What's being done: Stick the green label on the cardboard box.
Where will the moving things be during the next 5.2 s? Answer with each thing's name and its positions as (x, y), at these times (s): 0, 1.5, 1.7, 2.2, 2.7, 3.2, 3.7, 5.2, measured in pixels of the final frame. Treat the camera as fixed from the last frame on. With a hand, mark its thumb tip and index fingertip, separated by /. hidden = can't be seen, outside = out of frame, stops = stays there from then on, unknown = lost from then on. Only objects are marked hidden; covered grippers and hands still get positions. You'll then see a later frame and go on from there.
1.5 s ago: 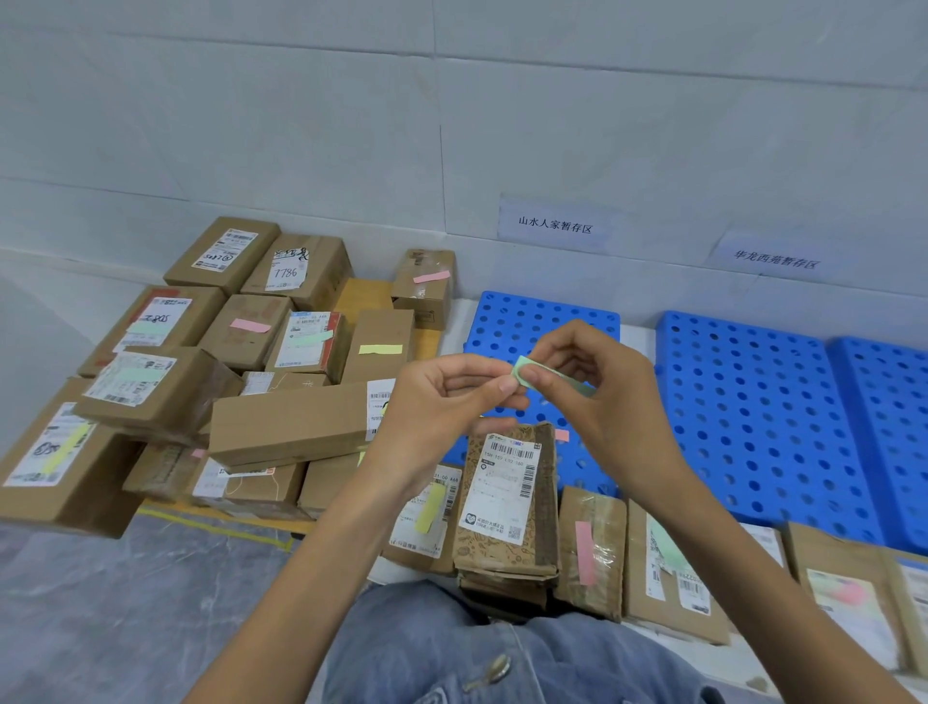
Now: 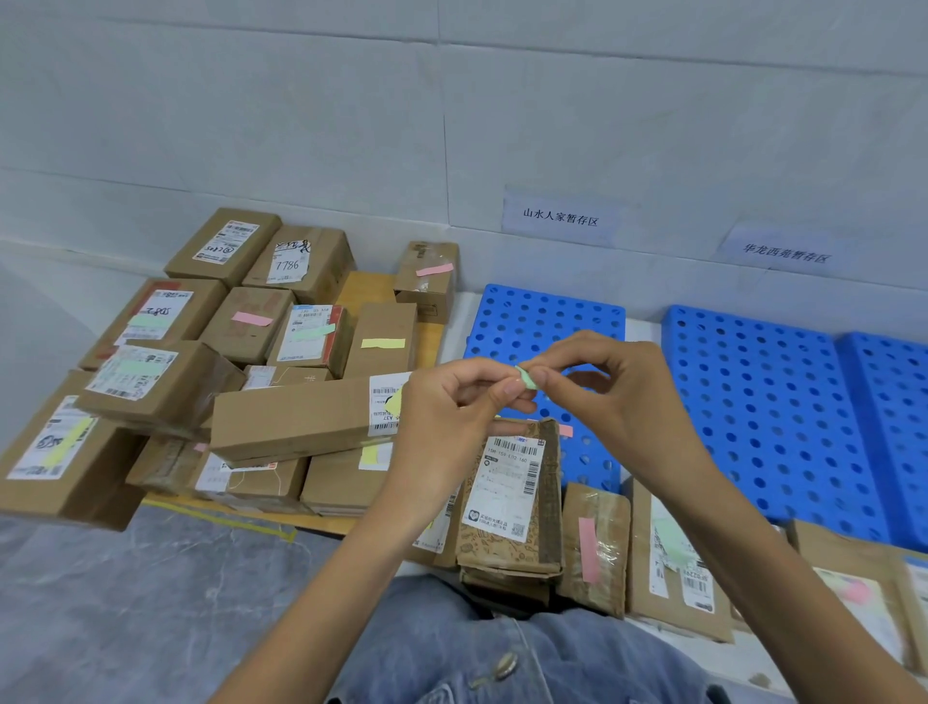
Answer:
green sticky label pad: (528, 377) (534, 394) (541, 399) (540, 394) (526, 382) (527, 378) (534, 381) (558, 381)
right hand: (529, 374)/(523, 371) (535, 388)/(523, 381) (540, 388)/(526, 377) (542, 387)/(543, 379) (530, 388)/(532, 385) (532, 379)/(530, 386) (540, 374)/(534, 383) (535, 385)/(542, 366)

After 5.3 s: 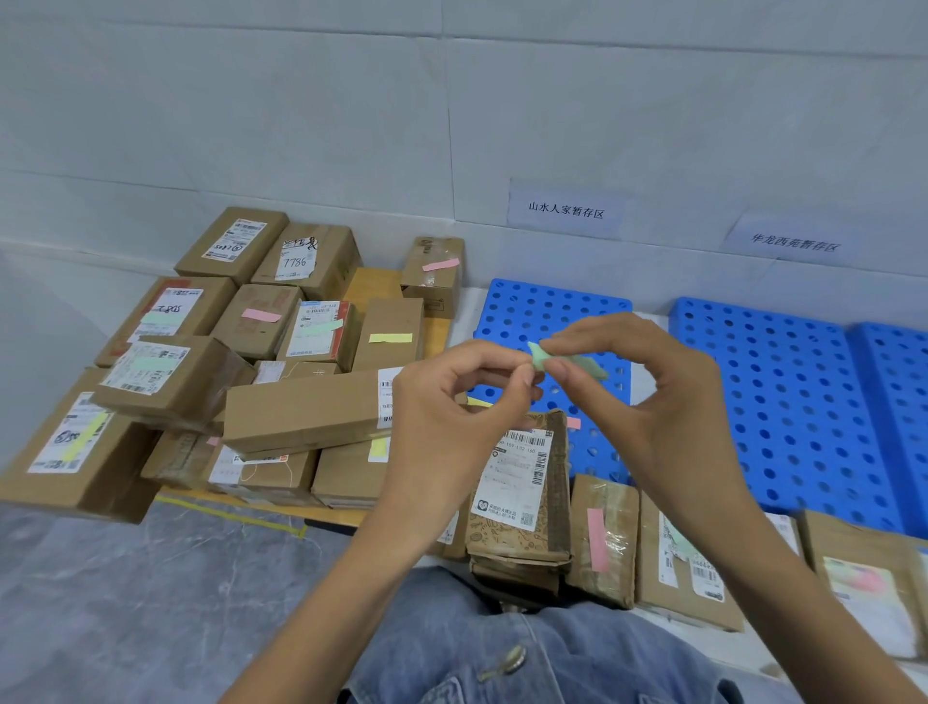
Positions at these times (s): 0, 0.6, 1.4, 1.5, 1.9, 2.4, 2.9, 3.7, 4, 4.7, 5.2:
green sticky label pad: (563, 363) (535, 359) (534, 362) (532, 360) (542, 357) (533, 335) (543, 329) (559, 347) (564, 347) (564, 354) (535, 346)
left hand: (526, 369)/(540, 364) (522, 374)/(531, 380) (515, 373)/(524, 377) (512, 375)/(520, 376) (513, 366)/(521, 366) (470, 331)/(485, 341) (514, 319)/(510, 319) (546, 348)/(557, 334) (556, 347)/(561, 341) (560, 357)/(565, 355) (527, 357)/(536, 359)
right hand: (547, 366)/(548, 349) (544, 364)/(534, 346) (538, 365)/(539, 371) (529, 364)/(535, 368) (521, 365)/(540, 334) (549, 351)/(539, 309) (539, 330)/(537, 297) (540, 351)/(548, 291) (544, 355)/(551, 293) (558, 353)/(552, 298) (539, 354)/(522, 291)

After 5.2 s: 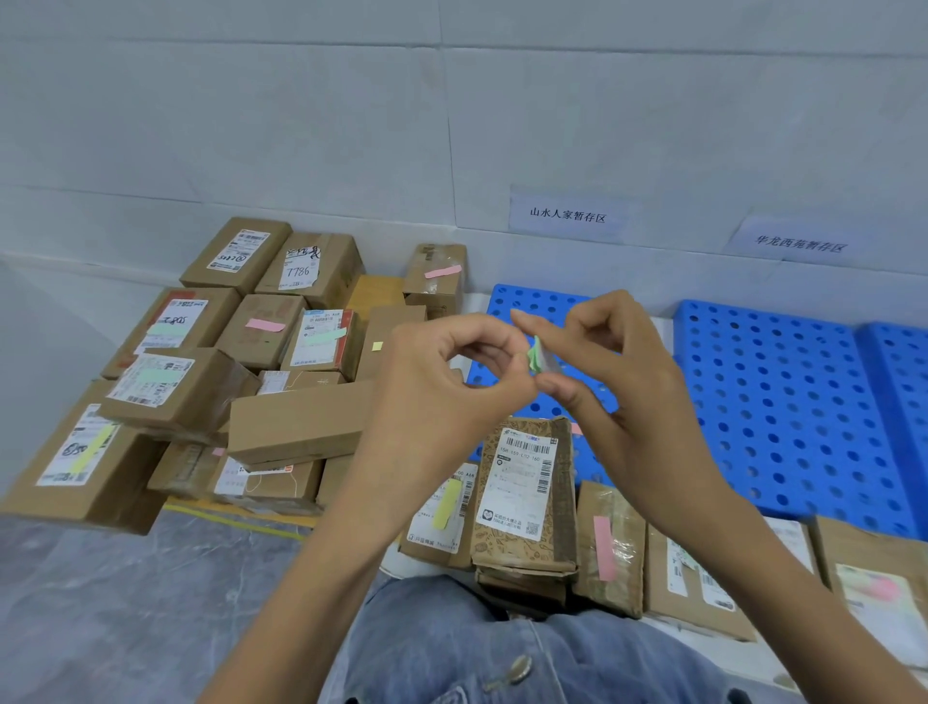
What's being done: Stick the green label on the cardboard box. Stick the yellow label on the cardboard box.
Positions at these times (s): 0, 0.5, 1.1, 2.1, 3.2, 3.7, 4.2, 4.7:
patterned brown cardboard box: (523, 496) (523, 496) (523, 496) (523, 496) (521, 494) (549, 404) (433, 278) (367, 242)
green sticky label pad: (536, 357) (542, 360) (531, 382) (544, 409) stops
green label: hidden hidden (492, 353) (476, 372) (518, 485) (552, 394) (435, 267) (364, 229)
left hand: (527, 370)/(536, 373) (531, 355)/(535, 359) (477, 343)/(477, 350) (467, 372)/(470, 375) (499, 470)/(474, 442) (567, 395)/(535, 358) (401, 254)/(398, 236) (329, 213)/(338, 217)
right hand: (539, 367)/(521, 304) (549, 351)/(530, 330) (557, 348)/(556, 353) (575, 375)/(585, 379) (540, 473)/(548, 433) (573, 370)/(603, 321) (452, 239)/(461, 192) (370, 223)/(379, 204)

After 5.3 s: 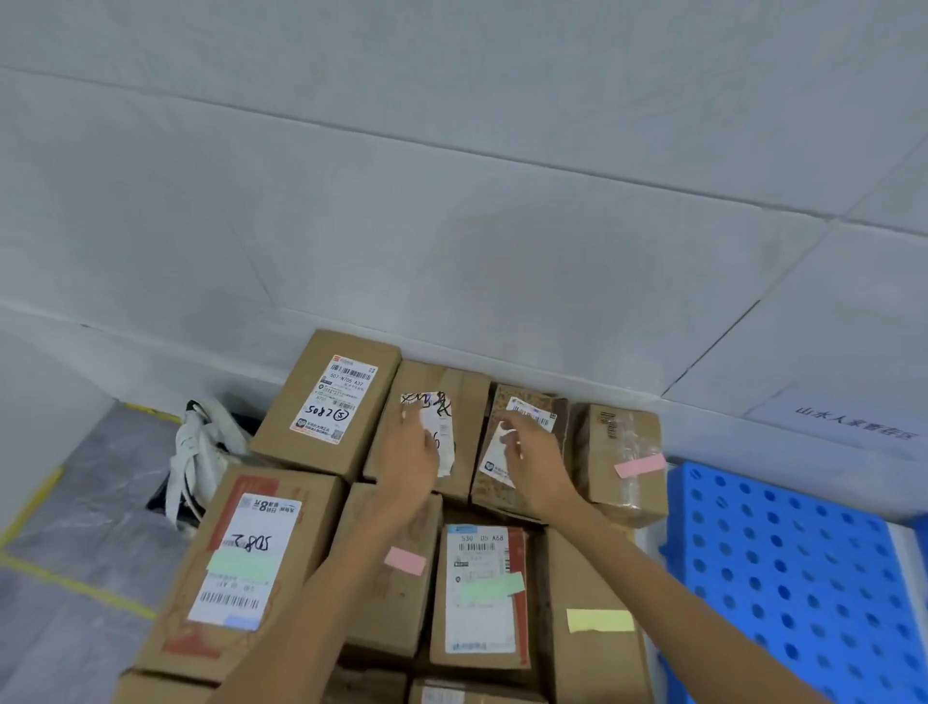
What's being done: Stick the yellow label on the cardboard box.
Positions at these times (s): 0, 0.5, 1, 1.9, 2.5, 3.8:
cardboard box marked 7786: (431, 428) (448, 426) (664, 484) outside outside outside
left hand: (421, 432)/(420, 404) (407, 445)/(405, 419) (627, 522)/(593, 456) outside outside outside
right hand: (516, 439)/(499, 415) (475, 446)/(479, 410) (793, 519)/(790, 445) outside outside outside

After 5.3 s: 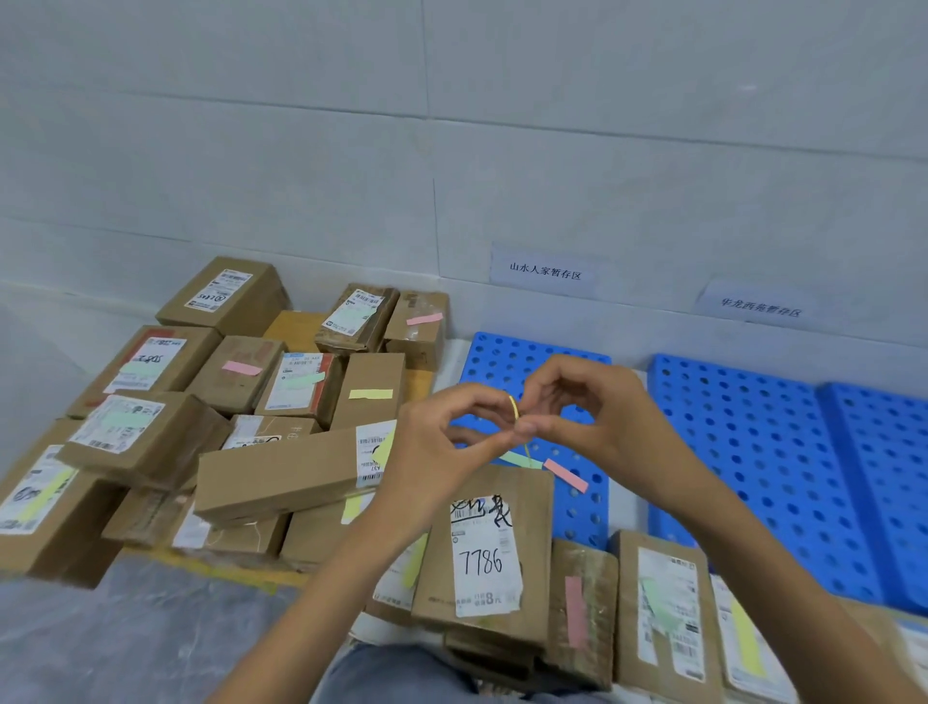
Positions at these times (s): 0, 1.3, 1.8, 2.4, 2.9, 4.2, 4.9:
cardboard box marked 7786: (486, 552) (486, 552) (486, 552) (486, 552) (486, 552) (352, 266) (297, 301)
yellow sticky label pad: (518, 420) (458, 444) (396, 495) (434, 529) (467, 471) (507, 435) (507, 435)
yellow label: hidden (499, 441) (482, 560) (487, 543) (489, 546) (347, 259) (292, 299)
left hand: (532, 430)/(519, 414) (427, 447)/(439, 447) (364, 498)/(375, 503) (406, 524)/(411, 534) (433, 467)/(442, 466) (296, 258)/(285, 215) (245, 291)/(254, 267)
right hand: (513, 425)/(521, 410) (523, 444)/(519, 452) (499, 564)/(492, 566) (496, 562)/(486, 536) (525, 525)/(503, 536) (364, 268)/(374, 208) (301, 294)/(302, 268)

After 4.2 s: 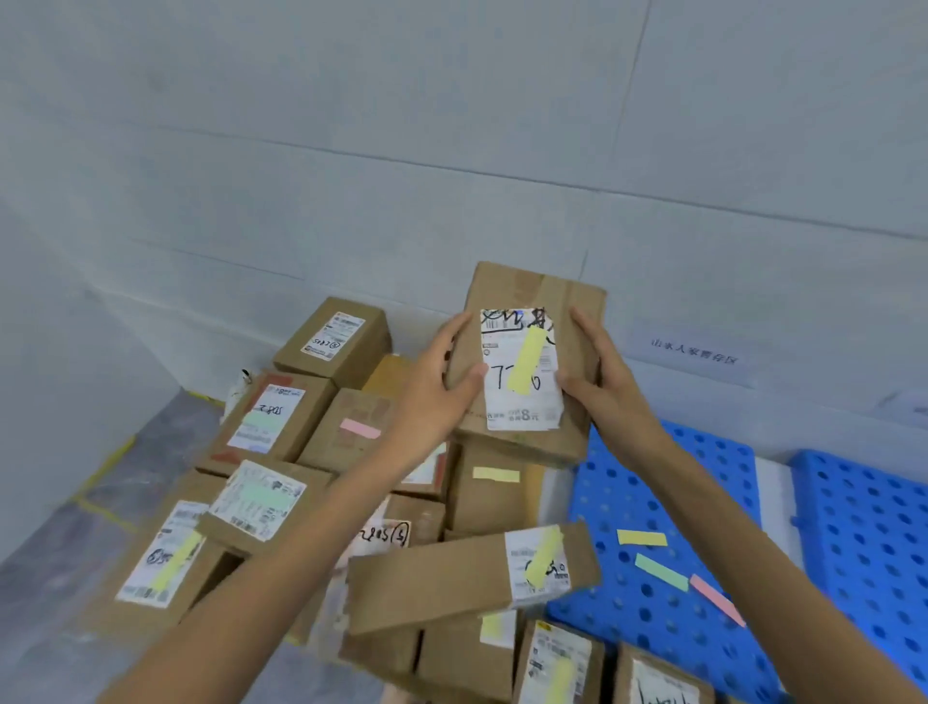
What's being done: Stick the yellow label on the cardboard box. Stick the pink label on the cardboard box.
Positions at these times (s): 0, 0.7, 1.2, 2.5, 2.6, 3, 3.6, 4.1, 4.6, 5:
cardboard box marked 7786: (525, 361) (406, 349) (399, 360) stops
cardboard box marked 5082: (335, 341) (335, 341) (334, 338) (654, 688) (652, 687) (642, 694) stops
yellow label: (526, 359) (404, 350) (399, 358) stops
pink sticky label pad: (718, 599) (718, 599) (718, 599) (718, 599) (718, 599) (718, 599) (696, 579) (731, 571) outside outside
left hand: (485, 363)/(474, 312) (365, 344)/(374, 318) (309, 338)/(293, 322) (631, 683)/(623, 638) (619, 673)/(618, 640) (600, 600)/(616, 586) (566, 564)/(583, 552) (613, 577)/(633, 570) outside/(888, 668) outside
right hand: (552, 375)/(569, 309) (419, 349)/(419, 320) (325, 346)/(334, 331) outside outside (715, 563)/(711, 558) (691, 581)/(692, 561) (721, 582)/(744, 584) outside/(904, 702) outside

